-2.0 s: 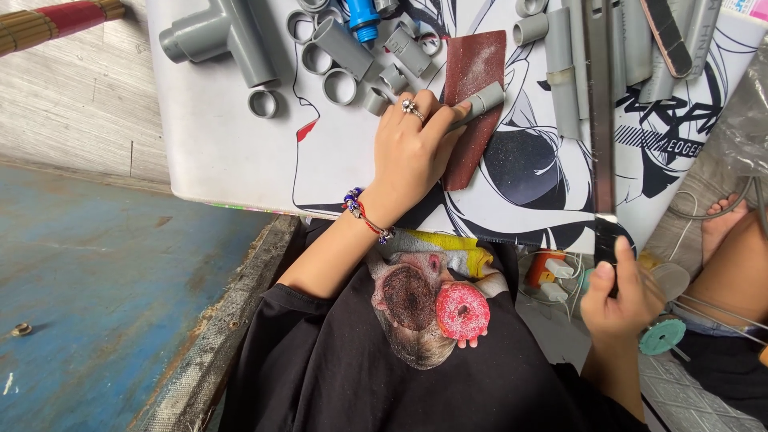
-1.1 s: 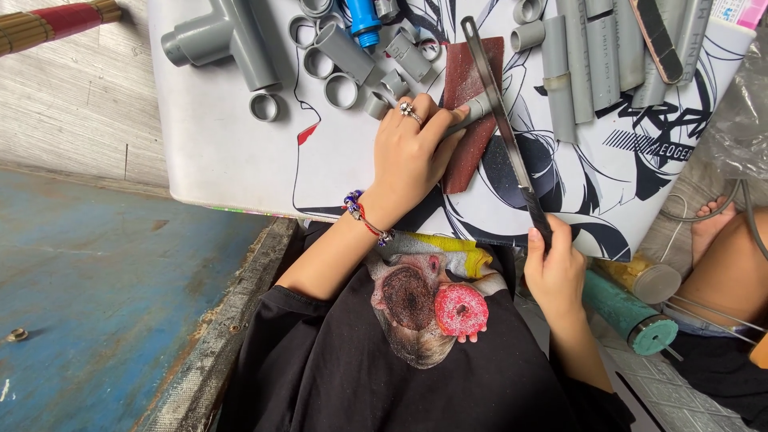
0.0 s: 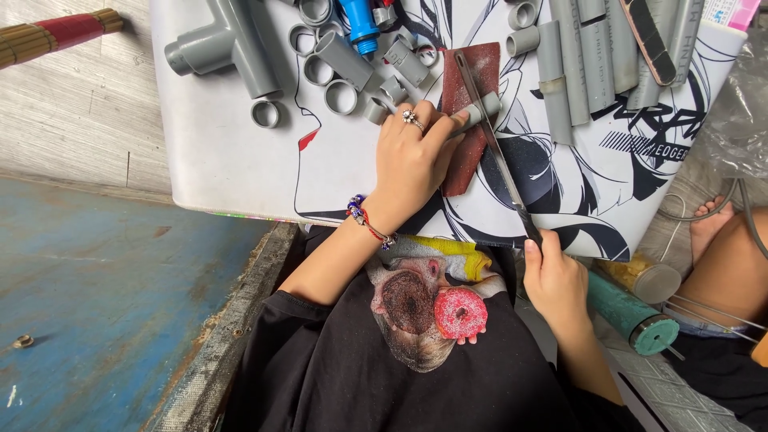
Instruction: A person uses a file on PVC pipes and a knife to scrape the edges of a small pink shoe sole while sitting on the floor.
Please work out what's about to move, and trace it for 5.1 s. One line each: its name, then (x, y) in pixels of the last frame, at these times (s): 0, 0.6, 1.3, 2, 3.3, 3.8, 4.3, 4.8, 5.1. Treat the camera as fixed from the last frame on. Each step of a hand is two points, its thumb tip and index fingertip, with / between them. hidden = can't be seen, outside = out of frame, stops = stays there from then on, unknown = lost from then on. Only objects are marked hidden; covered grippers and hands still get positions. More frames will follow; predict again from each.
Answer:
hacksaw blade with black handle: (500, 158) (486, 133) (487, 135) (485, 138) (487, 157) (485, 143) (479, 129) stops
left hand: (463, 129)/(457, 127) (466, 136)/(458, 131) (465, 127)/(463, 122) (462, 125)/(463, 115) (458, 121)/(456, 116) (460, 122)/(460, 112) stops
right hand: (529, 244)/(532, 238) (514, 214)/(522, 207) (509, 219)/(525, 228) (507, 226)/(508, 210) (526, 242)/(522, 228) (519, 231)/(517, 213) (507, 221)/(506, 204) (520, 222)/(516, 206) (512, 222)/(508, 205)

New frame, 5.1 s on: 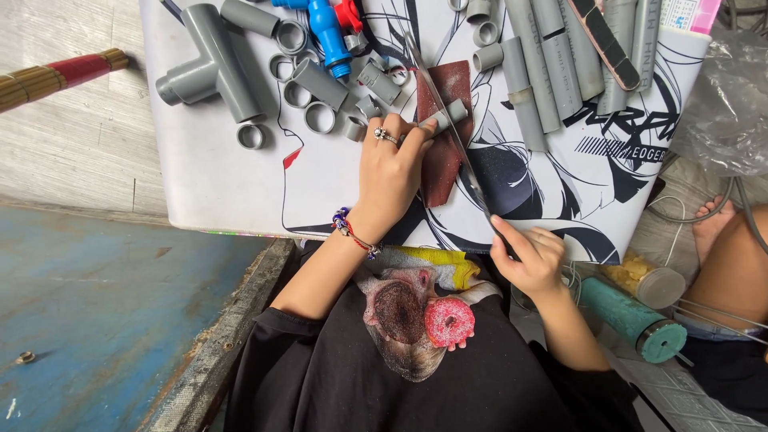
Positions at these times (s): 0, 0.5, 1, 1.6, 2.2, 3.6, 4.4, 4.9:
hacksaw blade with black handle: (462, 149) (465, 150) (477, 171) (480, 163) (481, 162) (498, 168) (487, 154) (464, 150)
right hand: (498, 231)/(493, 215) (506, 235)/(501, 220) (523, 249)/(518, 237) (525, 237)/(519, 223) (531, 247)/(529, 223) (528, 258)/(521, 253) (523, 238)/(535, 228) (498, 232)/(506, 217)

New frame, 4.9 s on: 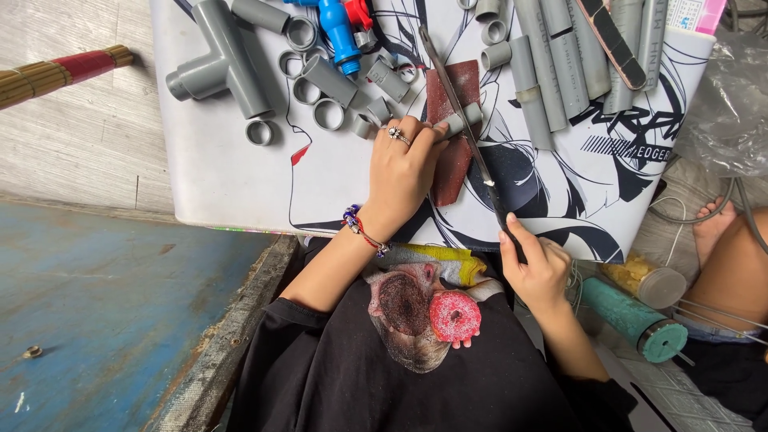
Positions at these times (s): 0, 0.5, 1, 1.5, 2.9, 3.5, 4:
hacksaw blade with black handle: (474, 146) (476, 151) (487, 169) (485, 160) (470, 135) (487, 164) (484, 159)
right hand: (507, 229)/(516, 215) (508, 237)/(510, 220) (526, 248)/(527, 233) (524, 239)/(524, 223) (504, 220)/(502, 203) (527, 240)/(526, 224) (521, 238)/(521, 221)

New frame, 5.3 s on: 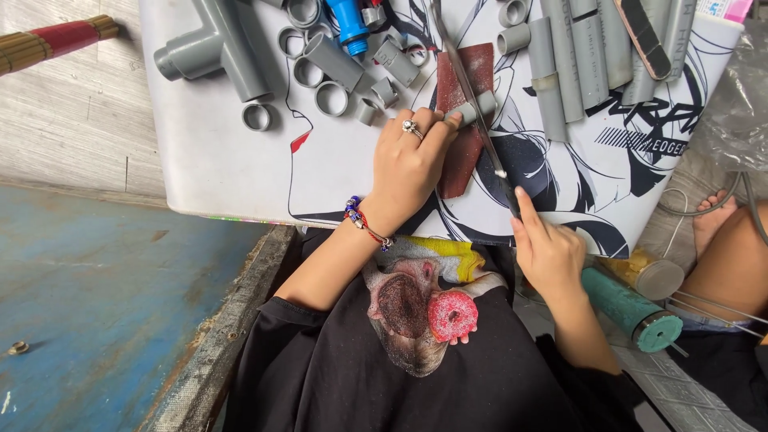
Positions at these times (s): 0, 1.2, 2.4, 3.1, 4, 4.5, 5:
hacksaw blade with black handle: (486, 134) (490, 133) (487, 133) (505, 160) (531, 175) (544, 171) (500, 158)
left hand: (461, 117)/(454, 122) (459, 116)/(453, 120) (457, 116)/(461, 113) (460, 119)/(453, 117) (457, 134)/(465, 115) (457, 140)/(474, 110) (457, 119)/(460, 106)
right hand: (517, 219)/(519, 187) (534, 212)/(526, 183) (527, 214)/(519, 183) (554, 227)/(544, 200) (599, 258)/(597, 230) (616, 263)/(615, 229) (521, 239)/(523, 200)

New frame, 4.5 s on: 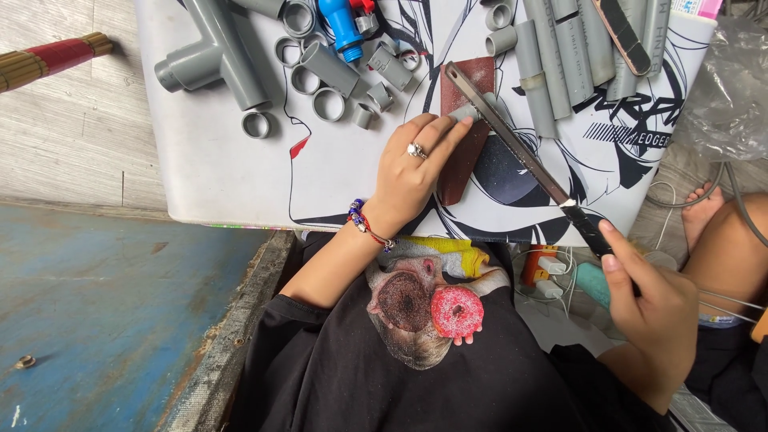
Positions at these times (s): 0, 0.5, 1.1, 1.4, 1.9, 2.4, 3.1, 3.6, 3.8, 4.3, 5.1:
hacksaw blade with black handle: (538, 172) (494, 160) (486, 170) (492, 166) (493, 172) (483, 149) (491, 158) (483, 146) (491, 166) (489, 154) (509, 154)
left hand: (452, 145)/(467, 115) (451, 124)/(454, 111) (447, 122)/(451, 113) (449, 125)/(453, 128) (454, 129)/(451, 112) (453, 128)/(448, 118) (452, 126)/(449, 112) (454, 127)/(450, 114) (451, 125)/(449, 114) (452, 127)/(449, 118) (455, 132)/(458, 117)
right hand: (611, 259)/(608, 226) (519, 239)/(519, 201) (509, 248)/(505, 217) (520, 243)/(515, 211) (513, 251)/(511, 217) (502, 229)/(497, 195) (508, 235)/(504, 201) (506, 224)/(499, 190) (514, 244)/(508, 213) (520, 229)/(513, 198) (554, 235)/(551, 202)

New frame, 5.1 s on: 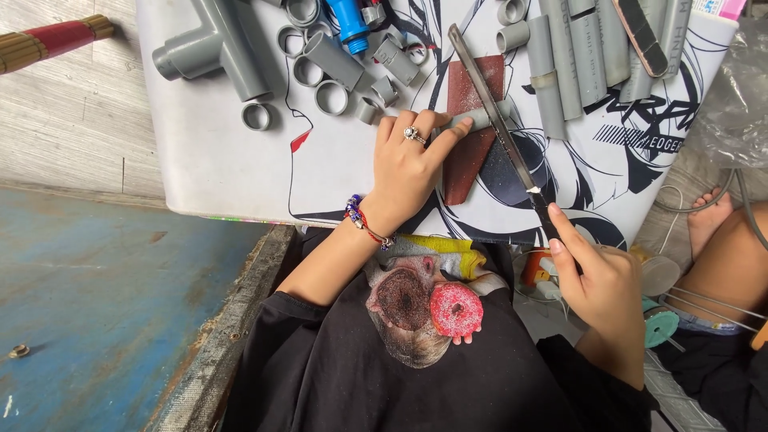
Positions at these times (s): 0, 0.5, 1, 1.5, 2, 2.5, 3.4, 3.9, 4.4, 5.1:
hacksaw blade with black handle: (515, 156) (589, 138) (505, 149) (492, 147) (492, 154) (495, 154) (490, 146) (483, 125) (491, 148) (498, 155)
right hand: (558, 241)/(557, 207) (615, 249)/(625, 206) (530, 233)/(527, 201) (516, 228)/(512, 195) (511, 234)/(506, 205) (518, 234)/(510, 204) (515, 228)/(510, 196) (509, 207)/(503, 173) (511, 230)/(507, 199) (530, 236)/(521, 200)

